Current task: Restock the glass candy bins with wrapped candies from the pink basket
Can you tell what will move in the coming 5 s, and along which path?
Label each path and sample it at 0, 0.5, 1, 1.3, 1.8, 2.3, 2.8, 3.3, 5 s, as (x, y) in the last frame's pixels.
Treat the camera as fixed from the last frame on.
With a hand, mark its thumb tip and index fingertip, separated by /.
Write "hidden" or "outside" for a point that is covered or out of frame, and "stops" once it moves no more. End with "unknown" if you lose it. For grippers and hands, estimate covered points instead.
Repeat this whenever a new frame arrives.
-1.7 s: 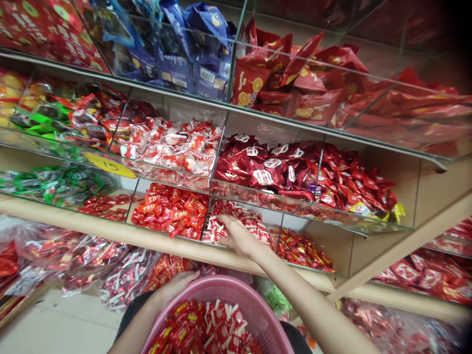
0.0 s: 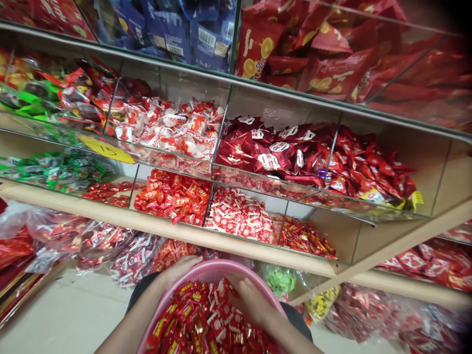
pink plastic basket: (212, 313) (215, 314) (214, 314) (213, 313) (214, 313) (215, 306) (220, 303) (220, 300) hidden
handful of red-and-white wrapped candies: hidden (222, 296) (226, 292) (228, 290) (232, 289) (221, 284) (249, 227) (248, 224) hidden
right hand: (233, 298)/(220, 278) (221, 291)/(209, 287) unknown

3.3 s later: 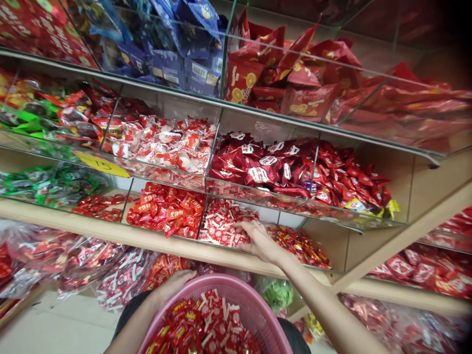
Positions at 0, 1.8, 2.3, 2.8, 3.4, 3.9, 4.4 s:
pink plastic basket: (215, 319) hidden (215, 330) (210, 336) (211, 335) (211, 331) hidden
handful of red-and-white wrapped candies: hidden hidden hidden hidden (236, 314) (238, 313) (235, 298)
right hand: (238, 246)/(233, 225) (244, 238)/(238, 225) (242, 250)/(237, 230) (233, 315)/(227, 296) (234, 316)/(230, 305) (235, 316)/(231, 310) (231, 294)/(230, 294)

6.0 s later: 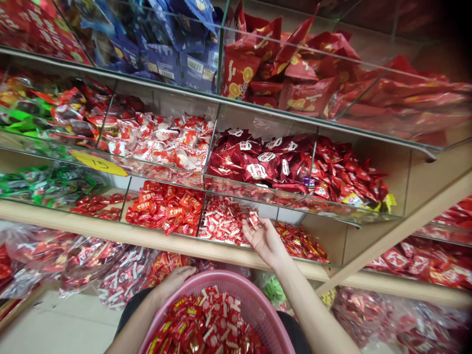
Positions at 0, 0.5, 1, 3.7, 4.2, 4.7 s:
handful of red-and-white wrapped candies: hidden hidden hidden (223, 309) (229, 298) (232, 285)
right hand: (256, 219)/(257, 219) (248, 221)/(253, 222) (229, 228)/(233, 223) (222, 324)/(219, 306) (227, 309)/(224, 294) (229, 288)/(225, 285)

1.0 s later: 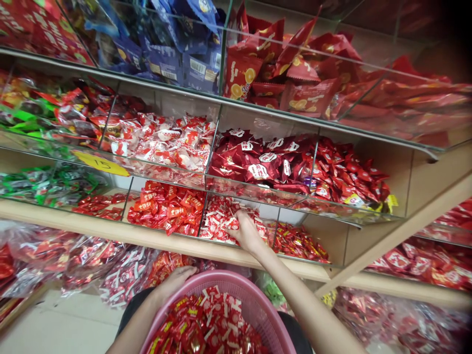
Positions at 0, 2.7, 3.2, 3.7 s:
handful of red-and-white wrapped candies: hidden (224, 309) (230, 298) (233, 285)
right hand: (231, 228)/(235, 223) (223, 324)/(220, 306) (228, 309)/(225, 294) (230, 288)/(227, 286)

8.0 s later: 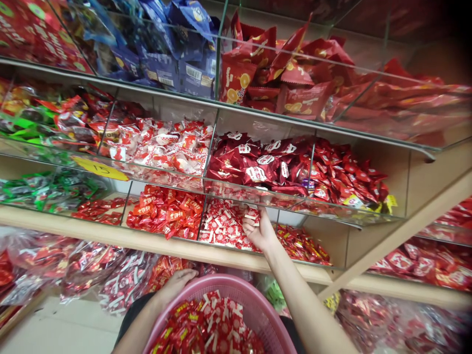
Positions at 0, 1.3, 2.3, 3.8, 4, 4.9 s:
right hand: (253, 205)/(252, 209) (231, 236)/(234, 230) (238, 221)/(237, 220) (231, 231)/(223, 222) (231, 228)/(225, 218) (232, 224)/(224, 214)

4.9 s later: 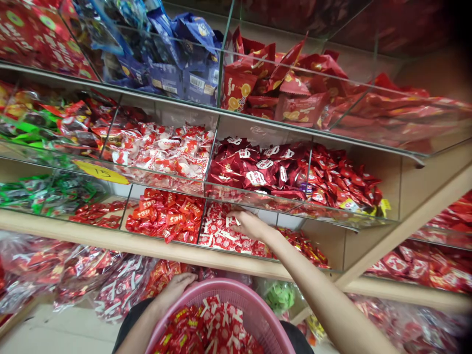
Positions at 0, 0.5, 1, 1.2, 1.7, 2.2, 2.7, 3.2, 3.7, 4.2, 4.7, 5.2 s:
pink plastic basket: (220, 322) (219, 322) (220, 324) (219, 325) (219, 336) (212, 351) (215, 348) (215, 349) (216, 348) (213, 346) (214, 348) (213, 351)
right hand: (232, 227)/(224, 217) (232, 233)/(221, 229) (231, 233)/(223, 225) (231, 233)/(224, 227) (230, 226)/(225, 217) (232, 304)/(228, 297) (234, 303)/(229, 292) (225, 323)/(218, 314) (222, 311)/(219, 302) (207, 317)/(209, 303) (225, 281)/(219, 285) (229, 303)/(223, 294)

